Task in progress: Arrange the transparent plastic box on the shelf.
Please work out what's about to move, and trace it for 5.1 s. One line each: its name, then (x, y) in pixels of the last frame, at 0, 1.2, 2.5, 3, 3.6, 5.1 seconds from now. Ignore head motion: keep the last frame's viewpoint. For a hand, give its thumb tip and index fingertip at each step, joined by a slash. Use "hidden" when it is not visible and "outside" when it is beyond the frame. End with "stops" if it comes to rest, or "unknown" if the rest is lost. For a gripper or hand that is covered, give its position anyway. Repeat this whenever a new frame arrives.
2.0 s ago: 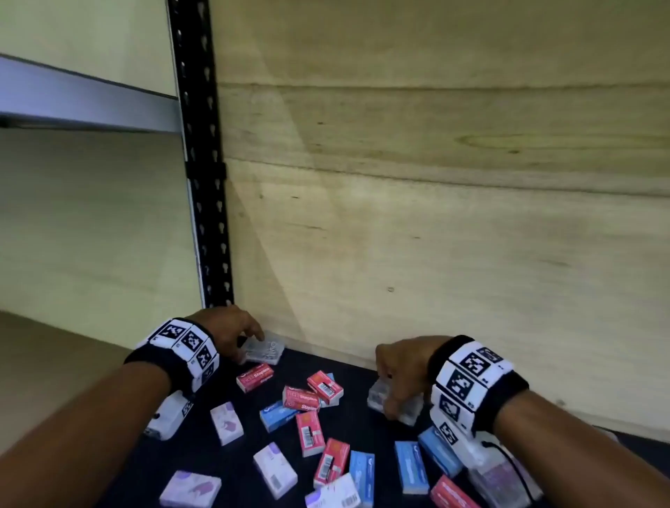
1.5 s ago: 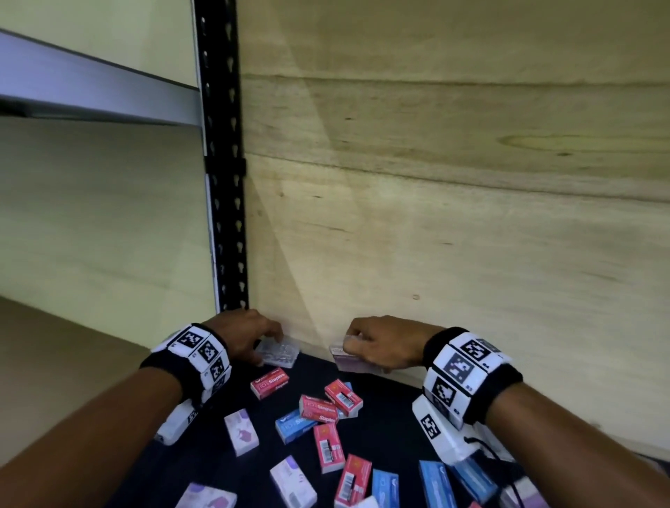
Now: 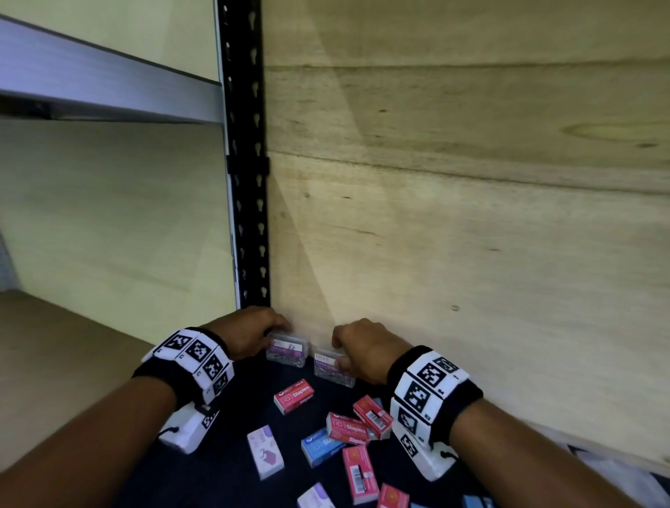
clear plastic box with purple label: hidden hidden hidden (553, 467) (553, 467) (563, 457)
clear plastic box with purple label: hidden hidden hidden (605, 484) (625, 486) (651, 473)
small red staple box: (293, 396) (295, 396) (410, 411) (409, 416) hidden hidden
small red staple box: (373, 415) (375, 417) (458, 419) (464, 426) stops
left hand: (272, 339)/(291, 327) (296, 389)/(280, 382) (408, 423)/(415, 396) (465, 429)/(458, 402) (520, 460)/(568, 442) (578, 449)/(554, 428)
right hand: (337, 359)/(339, 343) (353, 405)/(387, 394) (473, 435)/(468, 399) (536, 436)/(527, 408) (653, 503)/(614, 447) (656, 446)/outside

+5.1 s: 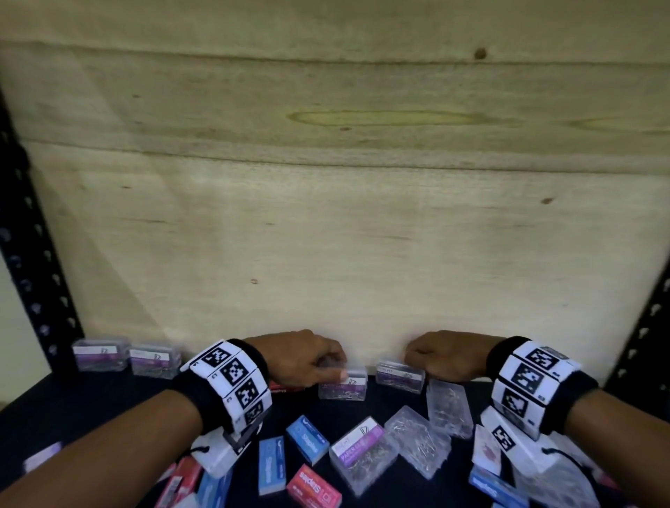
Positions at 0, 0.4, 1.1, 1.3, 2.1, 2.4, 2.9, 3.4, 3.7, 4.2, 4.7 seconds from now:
clear plastic box with purple label: (343, 384) (329, 373) (93, 385) (76, 394) (84, 383) (69, 385) stops
clear plastic box with purple label: (400, 377) (393, 368) (184, 367) (151, 375) (146, 381) (139, 381) stops
small red staple box: (153, 418) (153, 418) (153, 418) (153, 418) (153, 418) (153, 418) (151, 411) (229, 384) stops
small white and purple box: (51, 470) (51, 470) (51, 470) (51, 470) (51, 470) (51, 470) (59, 466) (53, 450) (16, 444) outside (143, 405)
small white and purple box: (109, 506) (109, 506) (109, 506) (109, 506) (109, 506) (109, 506) (109, 506) (109, 506) (109, 506) outside (263, 416)
left hand: (349, 375)/(345, 364) (324, 370)/(329, 351) (77, 382)/(100, 358) (55, 391)/(77, 368) (60, 382)/(80, 361) (55, 376)/(56, 356) (47, 501)/(40, 463) (47, 474)/(67, 426) (7, 475)/(53, 418) outside/(0, 456) (151, 430)/(154, 399)
right hand: (403, 356)/(422, 374) (398, 366)/(403, 355) (180, 366)/(193, 350) (146, 372)/(165, 357) (136, 380)/(161, 359) (131, 380)/(144, 367) (152, 429)/(164, 403) (238, 397)/(251, 370) (121, 466)/(144, 435) outside/(95, 490) (264, 423)/(264, 405)

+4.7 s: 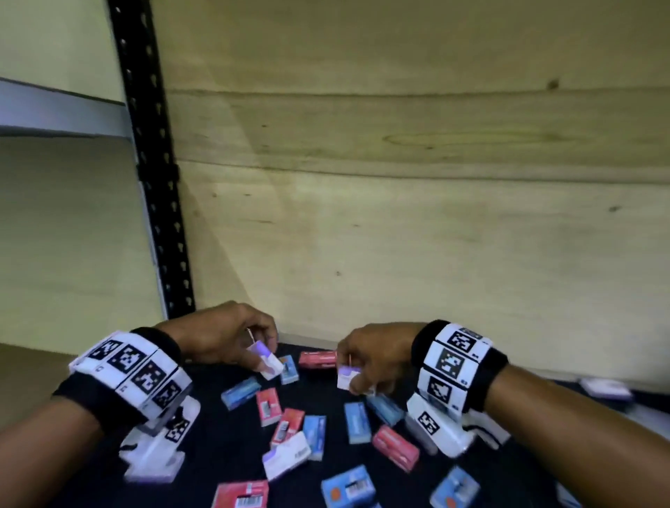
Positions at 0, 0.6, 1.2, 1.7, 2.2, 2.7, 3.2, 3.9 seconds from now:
small white and purple box: (266, 359) (509, 357) (552, 385) stops
small white and purple box: (353, 379) (587, 368) (646, 393) stops
small white and purple box: (155, 468) (155, 468) (155, 468) (155, 468) (155, 468) (155, 468) (155, 468) (215, 421)
small white and purple box: (287, 455) (287, 455) (287, 455) (287, 455) (287, 455) (287, 455) (287, 455) (305, 441)
left hand: (274, 377)/(273, 356) (505, 353)/(517, 342) (551, 377)/(556, 372) (546, 378)/(543, 368) (502, 365)/(491, 351) (307, 372)/(300, 365) (179, 447)/(177, 429) (211, 440)/(222, 415)
right hand: (354, 385)/(351, 372) (611, 367)/(594, 366) (668, 391)/(636, 381) (665, 392)/(645, 386) (573, 368)/(562, 360) (396, 366)/(390, 354) (277, 454)/(275, 424) (308, 454)/(302, 428)

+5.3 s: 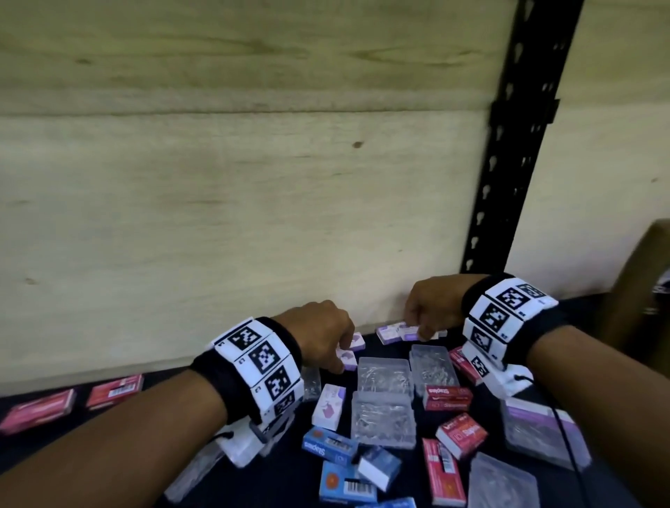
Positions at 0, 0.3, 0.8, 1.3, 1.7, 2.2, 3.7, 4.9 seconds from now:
clear plastic box with purple label: (384, 376) (384, 376) (384, 376) (387, 376) (386, 379) (387, 367) (149, 365) outside
clear plastic box with purple label: (544, 432) (544, 432) (544, 432) (544, 432) (525, 398) (488, 351) (247, 347) outside
left hand: (343, 372)/(344, 345) (347, 364)/(350, 341) (394, 387)/(392, 358) (389, 374)/(389, 365) (393, 390)/(390, 366) (391, 359)/(393, 357) (122, 376)/(142, 345) outside
right hand: (420, 336)/(412, 325) (428, 336)/(418, 330) (472, 358)/(474, 343) (542, 464)/(545, 433) (510, 414)/(527, 385) (466, 368)/(483, 348) (243, 363)/(238, 329) outside

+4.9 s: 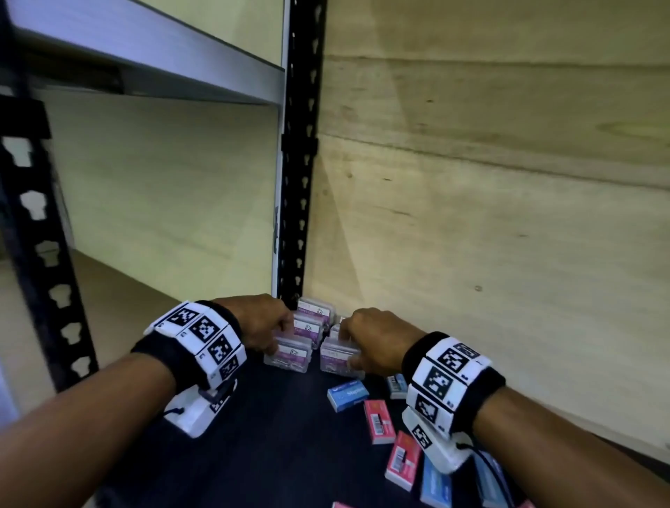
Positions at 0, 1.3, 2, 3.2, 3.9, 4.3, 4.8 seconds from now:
clear plastic box with purple label: outside outside outside outside outside outside (574, 480)
clear plastic box with purple label: outside outside outside outside outside outside (652, 479)
small blue staple box: (348, 395) (355, 394) (507, 406) (622, 450) (665, 479) stops
small blue staple box: (397, 385) (396, 381) (590, 414) (646, 465) outside stops
left hand: (276, 350)/(289, 333) (350, 411)/(327, 392) (496, 416)/(475, 387) (597, 450)/(564, 419) outside/(586, 507) outside (584, 492)/(583, 454)
right hand: (351, 365)/(347, 340) (408, 406)/(396, 368) (604, 443)/(568, 386) (622, 467)/outside outside outside outside/(651, 452)

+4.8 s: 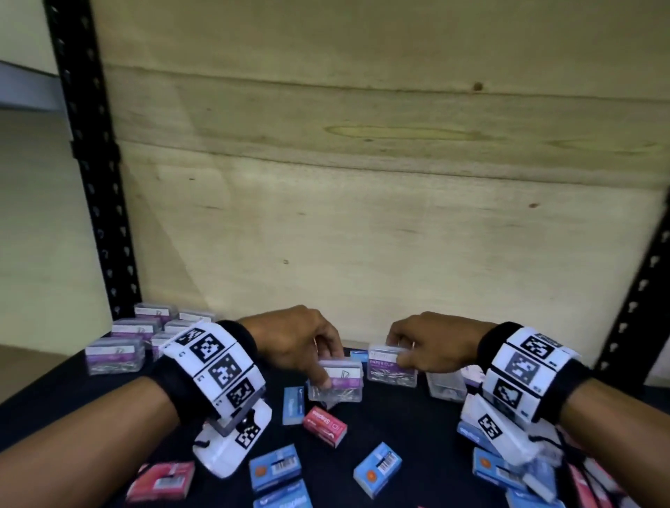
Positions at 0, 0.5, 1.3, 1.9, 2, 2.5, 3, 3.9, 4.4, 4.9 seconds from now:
clear plastic box with purple label: (336, 380) (158, 379) (80, 380) (92, 378) stops
clear plastic box with purple label: (393, 366) (240, 347) (156, 371) stops
clear plastic box with purple label: (447, 384) (447, 384) (447, 384) (447, 384) (447, 384) (447, 384) (450, 378) (432, 391) (430, 387) (383, 360)
clear plastic box with purple label: (527, 434) (527, 434) (527, 434) (527, 434) (527, 434) (527, 434) (527, 434) (531, 402) (526, 400) (455, 361)
left hand: (333, 384)/(342, 361) (149, 385)/(170, 359) (69, 383)/(93, 359) (134, 362)/(150, 335) (173, 359)/(184, 332) (393, 379)/(388, 359) (443, 400)/(453, 363) (459, 394)/(424, 384) (425, 397)/(428, 374) (381, 362)/(385, 347)
right hand: (393, 359)/(390, 348) (241, 347)/(236, 329) (145, 370)/(152, 355) (216, 354)/(218, 341) (254, 354)/(255, 338) (472, 353)/(470, 343) (510, 401)/(507, 384) (509, 380)/(533, 400) (519, 407)/(515, 393) (451, 354)/(444, 348)

